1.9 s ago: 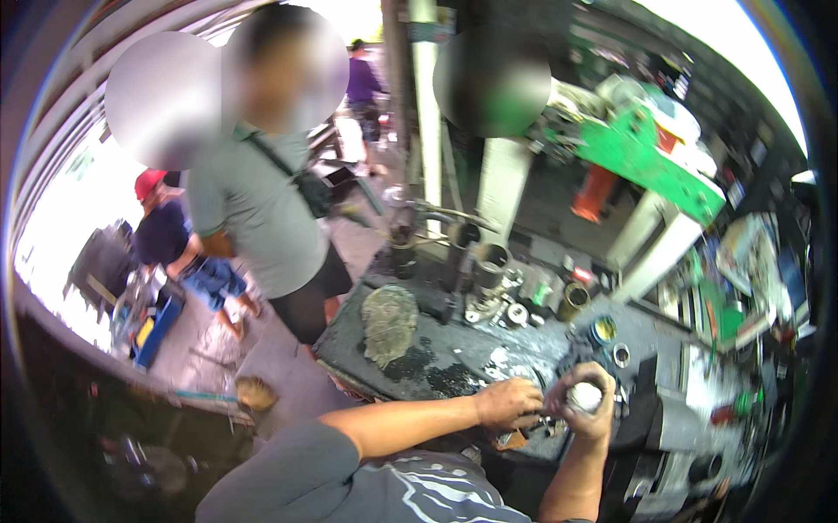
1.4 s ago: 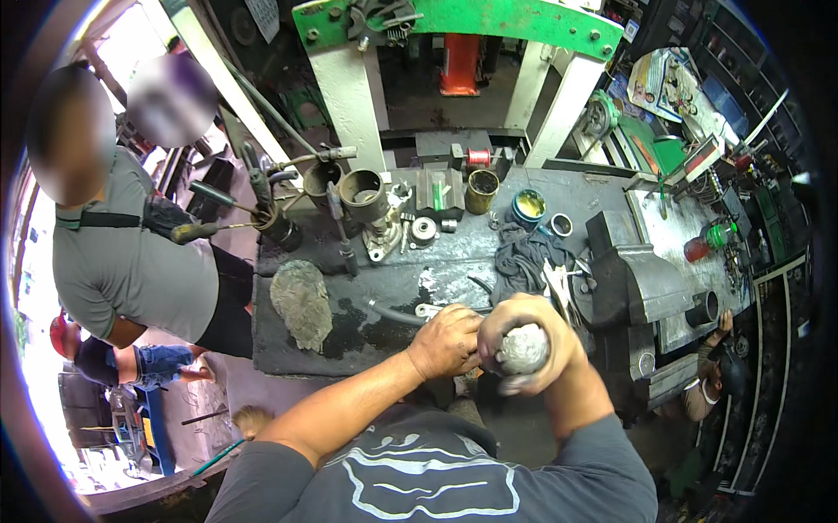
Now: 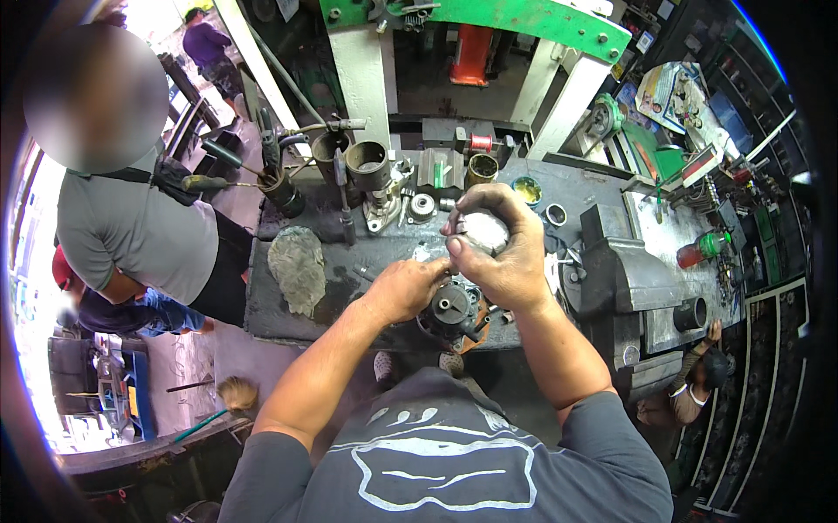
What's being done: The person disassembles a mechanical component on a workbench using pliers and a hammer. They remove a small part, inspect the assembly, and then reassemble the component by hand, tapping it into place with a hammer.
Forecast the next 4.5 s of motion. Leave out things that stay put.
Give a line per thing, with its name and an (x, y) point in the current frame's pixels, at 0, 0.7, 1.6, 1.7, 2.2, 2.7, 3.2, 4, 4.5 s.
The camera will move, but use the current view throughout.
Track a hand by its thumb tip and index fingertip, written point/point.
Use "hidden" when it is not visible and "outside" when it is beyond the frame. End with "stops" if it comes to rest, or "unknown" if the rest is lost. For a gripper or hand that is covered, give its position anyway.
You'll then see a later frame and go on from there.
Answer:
red-handled driver with mushroomed metal cap: (479, 235) (482, 243) (434, 250) (438, 257) (455, 284) stops
left hand: (441, 281)/(446, 269) (446, 284)/(448, 275) (463, 269)/(457, 236) (463, 270)/(462, 244) (457, 285)/(452, 270) (453, 272)/(450, 267) (457, 273)/(456, 267) (458, 272)/(457, 274) (459, 274)/(459, 274)
right hand: (451, 240)/(460, 207) (451, 243)/(469, 212) (453, 278)/(432, 235) (463, 256)/(465, 223) (447, 277)/(452, 231) (465, 250)/(458, 212) (465, 276)/(466, 233) (458, 256)/(478, 225) (456, 281)/(460, 234)

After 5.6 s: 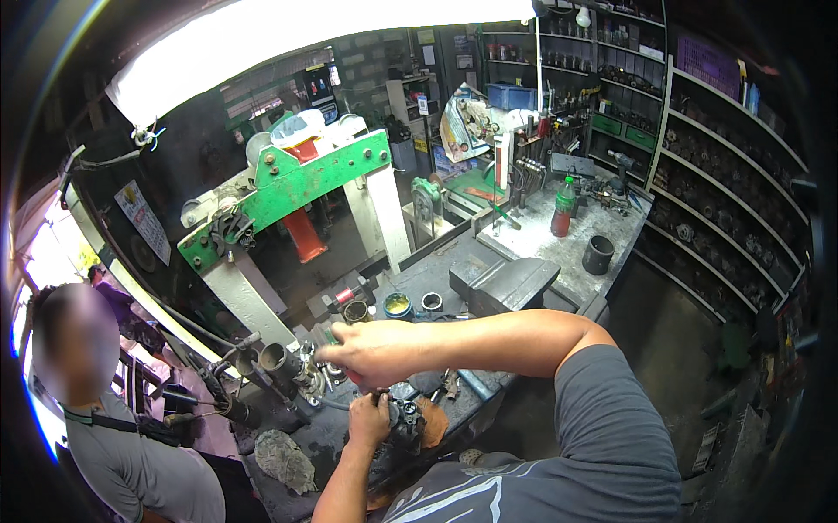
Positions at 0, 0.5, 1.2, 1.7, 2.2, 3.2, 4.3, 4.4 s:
red-handled driver with mushroomed metal cap: (372, 394) (373, 390) (370, 389) (374, 397) (374, 395) (381, 351) (390, 358) (394, 356)
left hand: (385, 396)/(386, 394) (384, 396)/(383, 393) (383, 397)/(381, 397) (382, 394)/(384, 393) (384, 397)/(386, 396) (404, 380)/(397, 376) (413, 381)/(408, 381) (415, 381)/(410, 380)
right hand: (353, 378)/(336, 358) (363, 373)/(356, 346) (355, 386)/(343, 355) (359, 388)/(341, 365) (355, 399)/(332, 376) (383, 364)/(345, 357) (371, 367)/(358, 338) (374, 364)/(362, 331)

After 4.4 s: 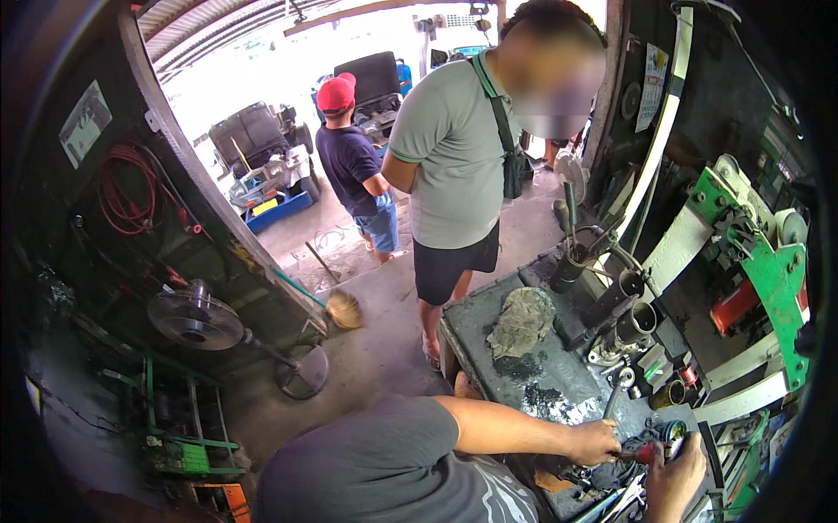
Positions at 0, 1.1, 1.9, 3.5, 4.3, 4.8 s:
red-handled driver with mushroomed metal cap: (646, 452) (654, 453) (645, 466) (635, 432) (647, 417) (631, 406)
left hand: (608, 463)/(609, 456) (598, 464)/(600, 463) (597, 468)/(598, 466) (583, 439)/(591, 436) (630, 435)/(654, 402) (606, 428)/(638, 396)
right hand: (655, 450)/(683, 432) (680, 439)/(663, 435) (644, 466)/(657, 445) (633, 422)/(660, 406) (634, 438)/(667, 404) (617, 428)/(646, 409)

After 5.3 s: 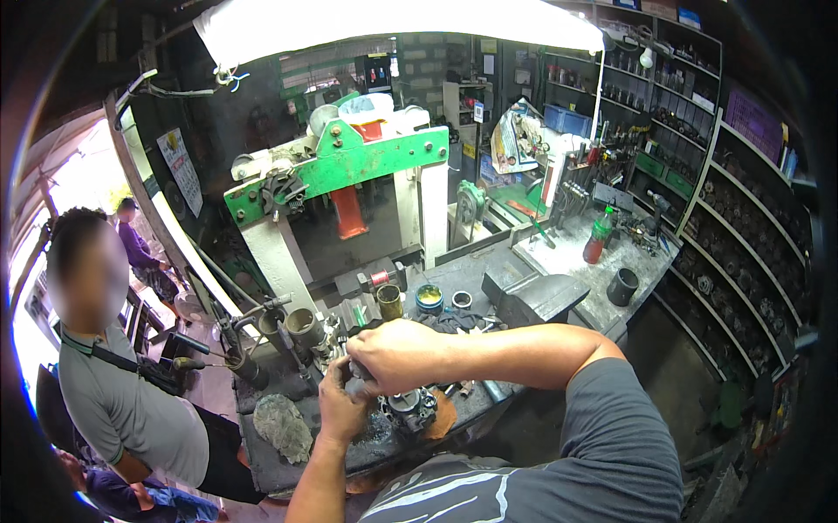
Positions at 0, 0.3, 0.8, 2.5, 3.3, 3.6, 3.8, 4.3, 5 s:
red-handled driver with mushroomed metal cap: (356, 373) (356, 374) (348, 380) (352, 382) (377, 362) (380, 350) (387, 356) (379, 362) (385, 378)
left hand: (376, 382)/(355, 358) (381, 388)/(354, 360) (372, 383)/(347, 356) (375, 386)/(358, 356) (392, 373)/(372, 347) (399, 369)/(371, 340) (399, 372)/(374, 342) (428, 406)/(401, 351) (427, 417)/(405, 363)
right hand: (367, 393)/(366, 357) (371, 385)/(364, 356) (354, 392)/(345, 362) (367, 375)/(360, 354) (380, 378)/(368, 344) (390, 367)/(375, 334) (390, 360)/(373, 332) (386, 366)/(373, 342) (403, 392)/(374, 376)

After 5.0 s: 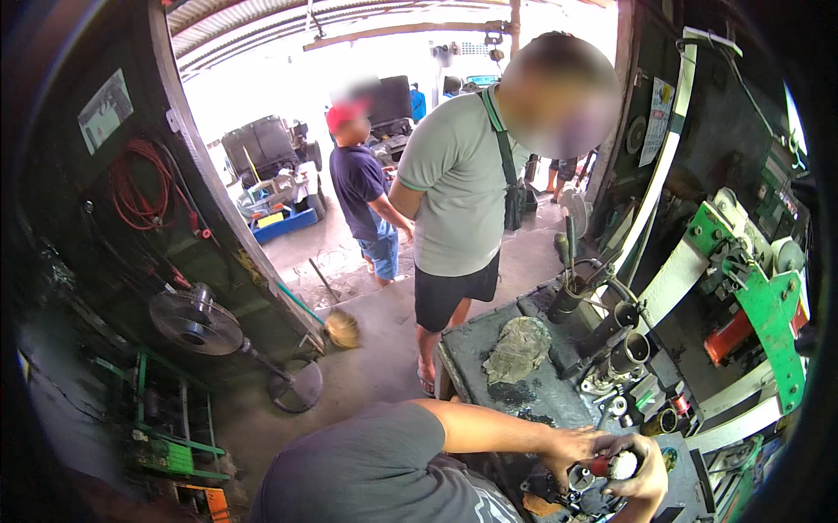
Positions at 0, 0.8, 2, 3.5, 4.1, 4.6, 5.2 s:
red-handled driver with mushroomed metal cap: (613, 465) (623, 462) (613, 452) (592, 462) (601, 445) (598, 446) (608, 440)
claw hammer with blue grip: outside outside outside (664, 490) (607, 471) (607, 471) (601, 464)
dark gray rag: (619, 492) (619, 492) (619, 492) (650, 520) (612, 502) (676, 506) (643, 515)
left hand: (550, 493)/(606, 462) (548, 501)/(592, 465) (619, 470)/(635, 444) (595, 483)/(618, 458) (602, 467)/(623, 443) (600, 468)/(621, 443) (612, 461)/(628, 434)
right hand: (599, 487)/(612, 454) (609, 461)/(621, 444) (586, 522)/outside outside (607, 493)/(623, 493) (718, 491)/(717, 487) (599, 476)/(600, 477)

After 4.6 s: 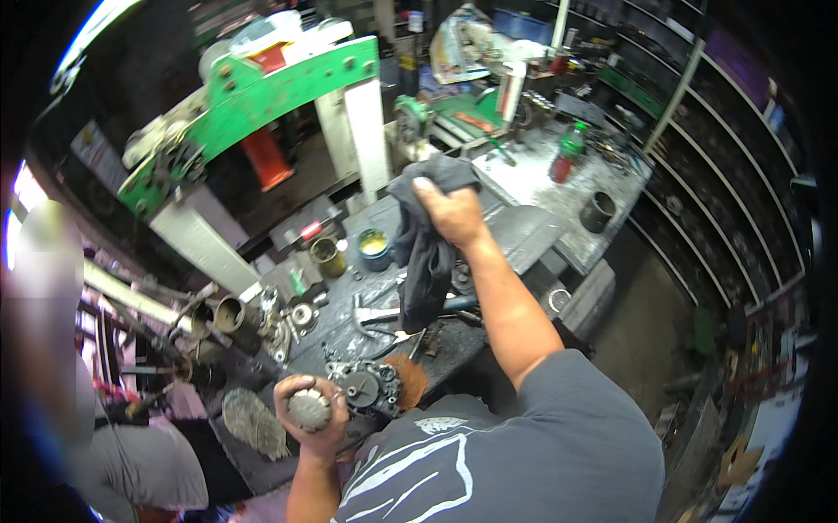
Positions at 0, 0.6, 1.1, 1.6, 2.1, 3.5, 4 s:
red-handled driver with mushroomed metal cap: (309, 409) (299, 402) (320, 393) (329, 387) (345, 370) (348, 342) (346, 379)
claw hammer with blue grip: (380, 315) (374, 315) (375, 284) (303, 360) (320, 371) (311, 358) (364, 310)
dark gray rag: (426, 235) (435, 254) stops
left hand: (340, 394)/(305, 380) (328, 388)/(294, 374) (348, 376)/(317, 372) (361, 389)/(346, 372) (370, 389)/(358, 374) (381, 359)/(360, 339) (354, 397)/(345, 380)
right hand: (417, 184)/(414, 182) (387, 315)/(389, 311) (370, 309)/(366, 292) (338, 385)/(310, 377) (352, 374)/(321, 368) (243, 325)/(249, 293) (375, 350)/(359, 334)

